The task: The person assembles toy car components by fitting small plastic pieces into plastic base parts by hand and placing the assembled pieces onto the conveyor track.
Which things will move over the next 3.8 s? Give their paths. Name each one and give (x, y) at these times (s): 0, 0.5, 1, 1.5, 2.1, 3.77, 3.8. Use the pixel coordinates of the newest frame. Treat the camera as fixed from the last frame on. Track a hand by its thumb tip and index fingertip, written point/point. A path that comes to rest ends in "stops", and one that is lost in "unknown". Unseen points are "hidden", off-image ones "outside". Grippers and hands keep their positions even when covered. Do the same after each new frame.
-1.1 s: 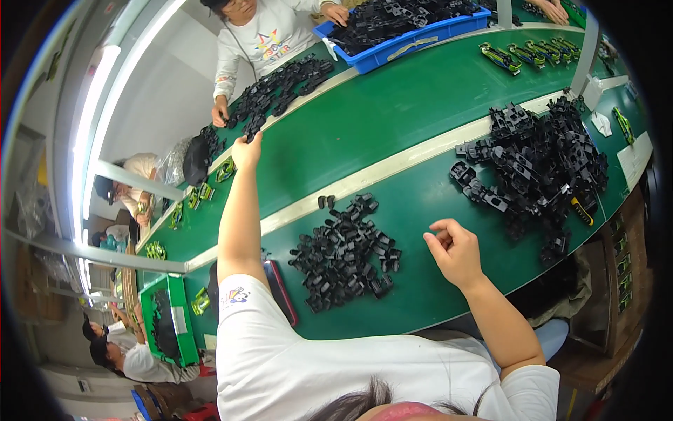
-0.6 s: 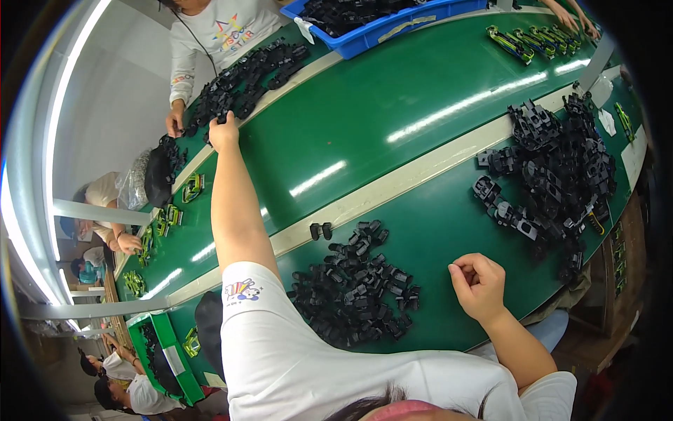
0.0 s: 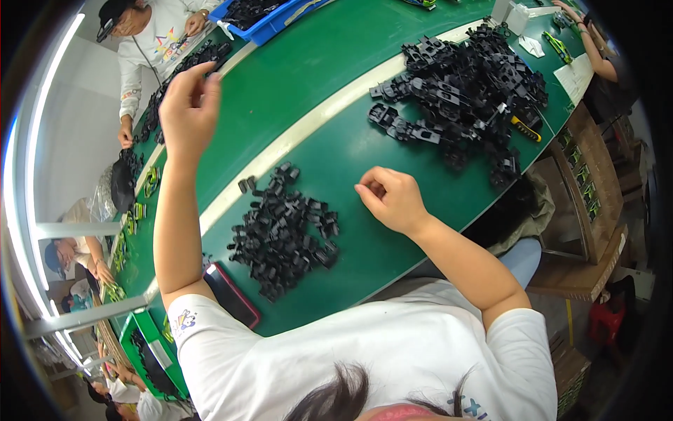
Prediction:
black plastic toy car chassis: (385, 116) (376, 111) (367, 105) (359, 120) (335, 214) (302, 193) (304, 195)
left hand: (216, 77)/(210, 65) (331, 190)/(324, 182) (324, 200)/(323, 201) (324, 202)/(323, 196) (322, 215)/(310, 205) (287, 202)/(288, 187) (291, 202)/(291, 187)
right hand: (359, 189)/(366, 189) (361, 123)/(364, 107) (376, 94)/(376, 88) (378, 111)/(372, 101) (325, 178)/(322, 185) (306, 194)/(315, 180) (306, 198)/(313, 184)

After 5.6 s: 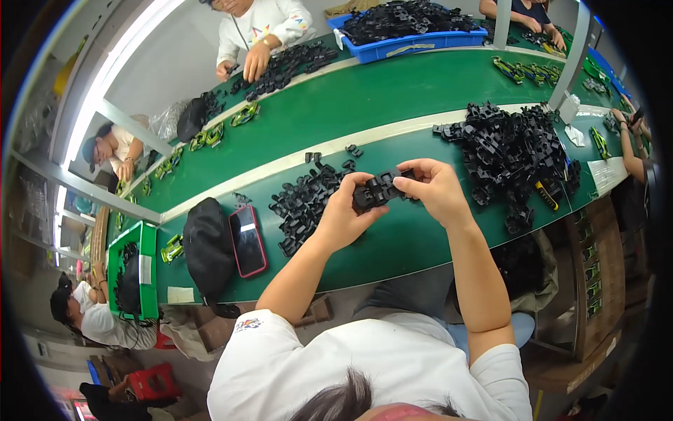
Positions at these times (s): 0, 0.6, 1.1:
black plastic toy car chassis: (381, 188) (303, 84) (336, 49)
left hand: (383, 209)/(368, 178) (310, 93)/(292, 86) (344, 63)/(333, 44)
right hand: (396, 179)/(398, 171) (404, 249)/(411, 246) (407, 246)/(415, 246)

